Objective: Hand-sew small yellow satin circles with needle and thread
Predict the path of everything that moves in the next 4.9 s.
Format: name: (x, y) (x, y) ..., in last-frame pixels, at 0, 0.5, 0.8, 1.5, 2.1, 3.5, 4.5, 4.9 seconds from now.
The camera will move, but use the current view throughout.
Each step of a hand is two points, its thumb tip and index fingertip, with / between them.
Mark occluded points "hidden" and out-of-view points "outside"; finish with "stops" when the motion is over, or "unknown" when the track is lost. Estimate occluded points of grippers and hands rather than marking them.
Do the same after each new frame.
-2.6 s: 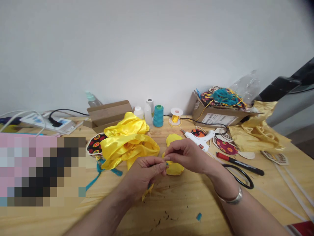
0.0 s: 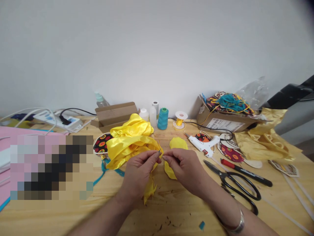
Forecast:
small teal fabric piece with yellow cord ends: (160, 153) (159, 152) (158, 151) (157, 151) (159, 152) (159, 152) (164, 157) (176, 172)
left hand: (160, 154)/(161, 159) (159, 153)/(160, 159) (157, 152)/(158, 154) (157, 151)/(158, 158) (159, 152)/(158, 159) (159, 152)/(159, 156) (164, 160)/(167, 165) (174, 174)/(177, 179)
right hand: (165, 157)/(162, 160) (165, 160)/(168, 169) (166, 162)/(169, 172) (167, 170)/(169, 178) (168, 174)/(168, 182) (169, 164)/(172, 173) (167, 169)/(169, 175) (174, 158)/(172, 163)

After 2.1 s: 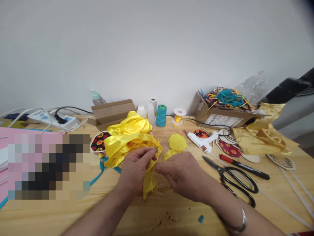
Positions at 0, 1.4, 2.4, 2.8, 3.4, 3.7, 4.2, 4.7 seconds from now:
small teal fabric piece with yellow cord ends: (157, 149) (157, 149) (162, 154) (174, 169) (161, 150) stops
left hand: (157, 149)/(157, 156) (157, 149)/(158, 153) (163, 157)/(165, 161) (172, 170)/(176, 175) (160, 152)/(162, 154) (160, 152)/(162, 152) (160, 152)/(162, 155) (159, 151)/(160, 151)
right hand: (167, 171)/(167, 178) (168, 161)/(170, 169) (166, 166)/(168, 171) (172, 154)/(170, 160) (166, 160)/(168, 168) (164, 162)/(164, 170) (166, 167)/(164, 174) (165, 165)/(160, 166)

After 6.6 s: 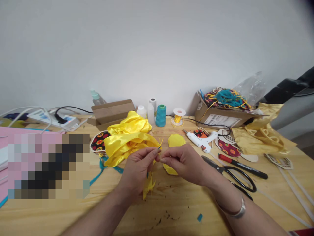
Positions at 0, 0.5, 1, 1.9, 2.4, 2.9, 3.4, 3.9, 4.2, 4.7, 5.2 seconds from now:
left hand: (159, 150)/(160, 155) (158, 150)/(158, 152) (158, 150)/(158, 156) (161, 152)/(164, 154) (163, 153)/(164, 157) (162, 151)/(161, 162) (164, 153)/(160, 161) (164, 155)/(162, 161) (161, 151)/(160, 154) (157, 150)/(157, 152) (161, 157)/(164, 159)
right hand: (162, 159)/(161, 166) (163, 163)/(168, 173) (169, 146)/(162, 146) (156, 152)/(157, 154) (161, 152)/(159, 155) (162, 152)/(160, 156) (163, 152)/(162, 156) (162, 152)/(162, 157) (160, 154)/(156, 153) (162, 158)/(157, 157) (165, 161)/(161, 158)

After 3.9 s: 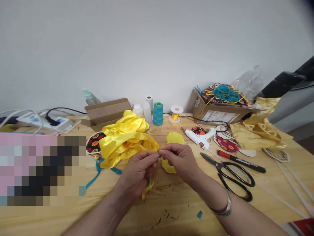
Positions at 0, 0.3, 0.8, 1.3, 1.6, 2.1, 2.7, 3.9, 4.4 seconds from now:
small teal fabric piece with yellow cord ends: (159, 152) (158, 149) (156, 149) (157, 154) (165, 158) (157, 149) (153, 147) (163, 159) (159, 150)
left hand: (161, 155)/(159, 161) (158, 151)/(157, 154) (154, 150)/(154, 152) (158, 156)/(162, 158) (166, 161)/(172, 164) (156, 150)/(157, 154) (153, 148)/(153, 151) (164, 159)/(167, 165) (157, 152)/(159, 155)
right hand: (160, 152)/(160, 156) (158, 154)/(154, 152) (159, 157)/(155, 156) (163, 161)/(159, 158) (166, 150)/(161, 153) (161, 157)/(167, 166) (159, 158)/(154, 164) (167, 156)/(160, 156) (162, 154)/(168, 164)

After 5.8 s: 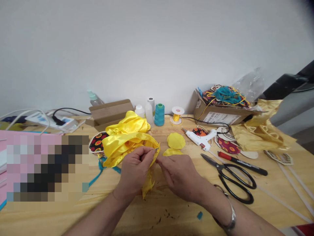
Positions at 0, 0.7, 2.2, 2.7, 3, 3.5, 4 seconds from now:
small teal fabric piece with yellow cord ends: (157, 149) (168, 160) (159, 149) (160, 150) (162, 153) (159, 151) (157, 148)
left hand: (156, 151)/(156, 155) (167, 162)/(169, 166) (157, 150)/(157, 154) (157, 150)/(157, 157) (161, 153)/(161, 160) (159, 151)/(158, 157) (156, 150)/(157, 151)
right hand: (165, 166)/(158, 165) (168, 152)/(164, 155) (162, 164)/(156, 166) (163, 153)/(159, 146) (165, 148)/(166, 151) (177, 135)/(171, 142) (161, 156)/(157, 157)

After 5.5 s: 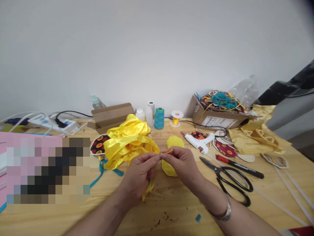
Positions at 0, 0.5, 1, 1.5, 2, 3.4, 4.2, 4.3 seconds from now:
left hand: (160, 156)/(162, 157) (161, 155)/(161, 160) (161, 155)/(161, 158) (158, 152)/(157, 156) (161, 155)/(160, 160) (161, 155)/(159, 161) (157, 151)/(151, 158) (156, 151)/(151, 158)
right hand: (160, 155)/(160, 157) (161, 154)/(161, 157) (160, 155)/(161, 157) (159, 156)/(160, 163) (162, 153)/(163, 160) (167, 150)/(162, 150) (162, 160)/(159, 159) (162, 159)/(159, 158)

